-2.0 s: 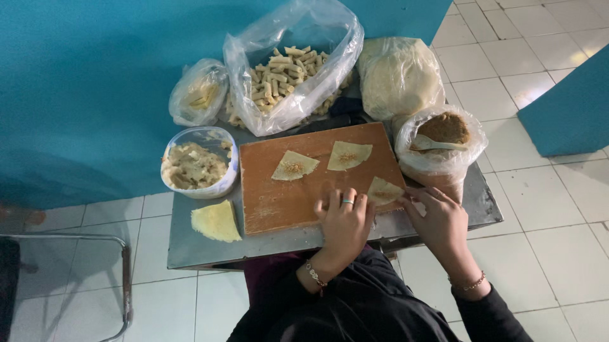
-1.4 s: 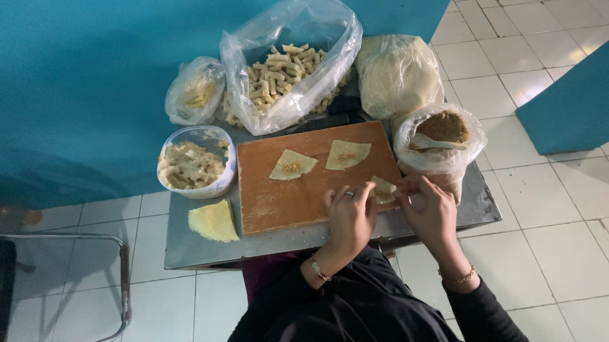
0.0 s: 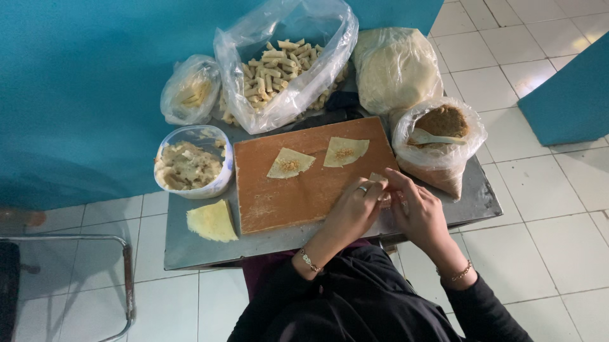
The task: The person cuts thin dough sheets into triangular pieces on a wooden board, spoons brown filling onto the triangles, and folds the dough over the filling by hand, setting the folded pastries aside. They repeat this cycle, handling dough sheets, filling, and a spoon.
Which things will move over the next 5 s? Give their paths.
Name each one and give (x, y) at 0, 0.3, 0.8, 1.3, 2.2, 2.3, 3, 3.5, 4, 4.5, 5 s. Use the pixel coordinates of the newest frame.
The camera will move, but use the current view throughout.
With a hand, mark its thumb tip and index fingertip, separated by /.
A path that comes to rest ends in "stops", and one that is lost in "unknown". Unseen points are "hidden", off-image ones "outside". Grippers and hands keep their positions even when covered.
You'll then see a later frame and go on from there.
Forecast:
triangular dough piece with brown filling: (380, 185) (380, 186) (379, 185) (378, 183) (379, 182) (379, 182) (378, 179) (378, 180) (376, 178) (374, 177) (372, 173)
left hand: (382, 201)/(385, 181) (380, 203)/(378, 187) (384, 201)/(376, 192) (378, 192)/(374, 185) (376, 195)/(377, 185) (377, 194)/(377, 183) (377, 192)/(373, 183) (375, 191)/(369, 187) (369, 193)/(370, 188) (365, 196)/(368, 182) (361, 189)/(365, 170)
right hand: (394, 194)/(389, 169) (397, 193)/(391, 163) (392, 194)/(385, 169) (389, 192)/(384, 177) (388, 196)/(387, 185) (388, 195)/(387, 184) (388, 189)/(385, 179) (384, 189)/(384, 179) (386, 188)/(381, 177) (388, 189)/(378, 175) (387, 186)/(373, 167)

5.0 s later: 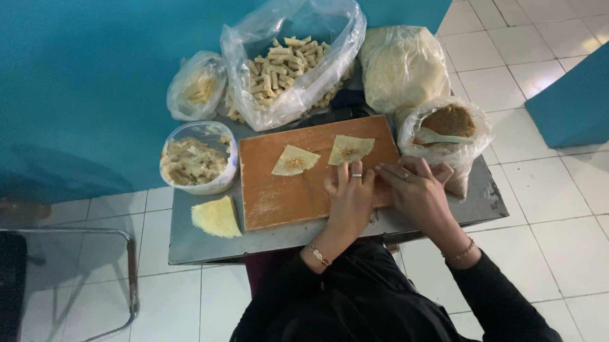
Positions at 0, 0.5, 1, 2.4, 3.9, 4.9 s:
left hand: (365, 188)/(370, 169) (318, 186)/(315, 172) (283, 182)/(277, 173) (293, 155)/(293, 148) (303, 178)/(300, 161) (292, 160)/(292, 156)
right hand: (391, 185)/(377, 167) (380, 173)/(369, 167) (316, 107)/(308, 73) (312, 159)/(315, 150) (310, 165)/(287, 136) (303, 155)/(301, 153)

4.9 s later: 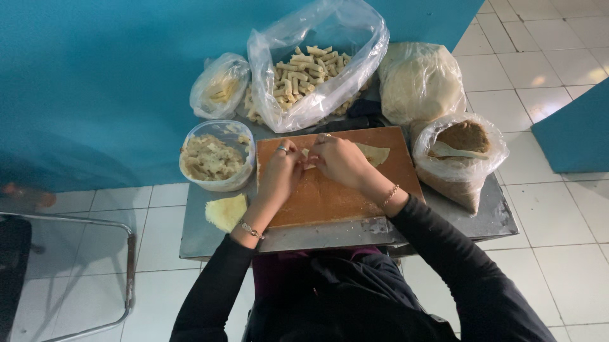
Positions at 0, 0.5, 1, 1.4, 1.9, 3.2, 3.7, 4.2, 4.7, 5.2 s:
triangular dough piece with brown filling: (306, 159) (306, 158) (304, 155) (305, 154) (304, 154) (302, 152) (301, 149) (299, 145) (305, 88) hidden
triangular dough piece with brown filling: (374, 154) (374, 154) (374, 154) (374, 154) (374, 154) (374, 154) (374, 154) (374, 154) (374, 154) (362, 159)
left hand: (303, 165)/(303, 160) (303, 170)/(301, 166) (304, 165)/(300, 163) (302, 167)/(300, 162) (307, 165)/(302, 161) (293, 162)/(296, 154) (290, 160)/(294, 147) (288, 170)/(291, 151) (292, 184)/(293, 170) (345, 177)/(334, 173)
right hand: (314, 161)/(313, 159) (316, 169)/(312, 161) (311, 168)/(311, 159) (310, 163)/(309, 157) (314, 165)/(310, 159) (317, 159)/(307, 145) (317, 156)/(305, 142) (307, 146)/(298, 141) (311, 113)/(306, 102) (371, 140)/(369, 129)

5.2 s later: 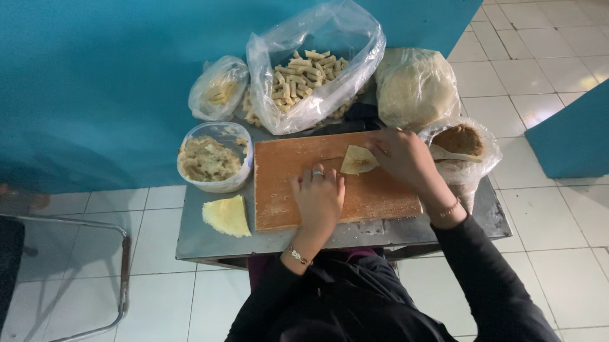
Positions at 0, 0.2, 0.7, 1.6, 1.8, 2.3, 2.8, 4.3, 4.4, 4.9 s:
left hand: (342, 180)/(331, 175) (345, 175)/(333, 175) (335, 172)/(339, 157) (343, 166)/(360, 144) (341, 167)/(364, 144) (344, 173)/(360, 149) (346, 169)/(347, 169) (347, 165)/(346, 162) (345, 164)/(347, 160) (346, 160)/(351, 158)
right hand: (367, 144)/(366, 132) (384, 159)/(385, 150) (374, 158)/(381, 153) (371, 157)/(371, 147) (367, 159)/(367, 151) (374, 166)/(364, 156) (373, 172)/(368, 153) (364, 163)/(360, 159) stops

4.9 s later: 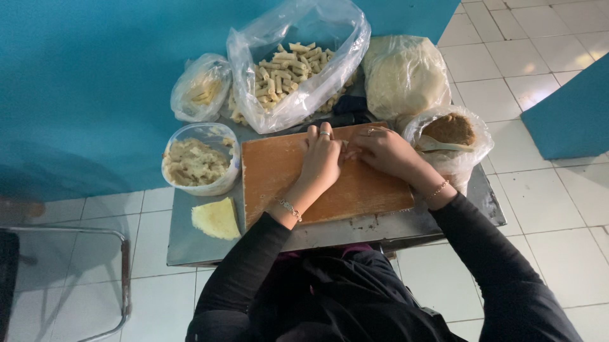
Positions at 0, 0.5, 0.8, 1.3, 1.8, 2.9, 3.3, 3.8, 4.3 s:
triangular dough piece with brown filling: (345, 147) (345, 143) (343, 144) (344, 142) (340, 140) (335, 137) (321, 142) hidden hidden
left hand: (339, 154)/(344, 151) (338, 156)/(338, 157) (340, 156)/(344, 151) (334, 154)/(335, 153) (332, 150)/(332, 152) (217, 200)/(216, 195) (219, 206)/(207, 200) (224, 209)/(210, 203) (226, 218)/(214, 203)
right hand: (355, 155)/(351, 149) (362, 155)/(349, 151) (359, 154)/(349, 146) (358, 152)/(347, 144) (353, 153)/(341, 135) (347, 138)/(340, 133) (328, 143)/(323, 131) (312, 105)/(310, 70) (329, 196)/(321, 169)

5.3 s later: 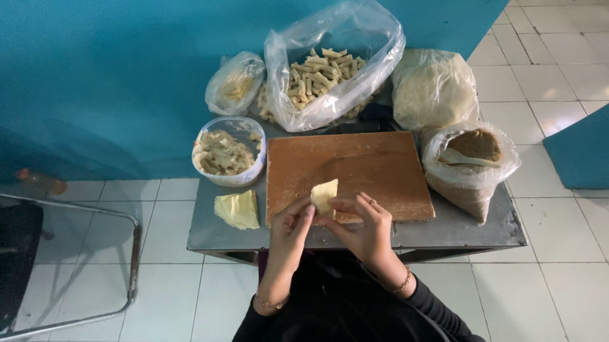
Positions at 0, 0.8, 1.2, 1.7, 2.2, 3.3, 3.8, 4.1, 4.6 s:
thin triangular dough sheet: (325, 197) (335, 205) (331, 219) (359, 200) (398, 189) (412, 196) stops
thin triangular dough sheet: (323, 199) (334, 210) (328, 214) (318, 207) (307, 212) (337, 204) (343, 202) stops
left hand: (314, 210)/(319, 199) (339, 225)/(332, 207) (321, 218)/(321, 216) (298, 206)/(299, 203) (305, 208)/(301, 197) (235, 195)/(227, 189) (243, 210)/(232, 195) (245, 209)/(233, 200) (243, 212)/(232, 207)
right hand: (323, 220)/(333, 202) (341, 215)/(335, 213) (339, 212)/(339, 211) (388, 185)/(373, 183) (402, 201)/(402, 197) (352, 198)/(355, 195) (355, 198)/(360, 179) (349, 202)/(350, 185) (271, 220)/(268, 208)

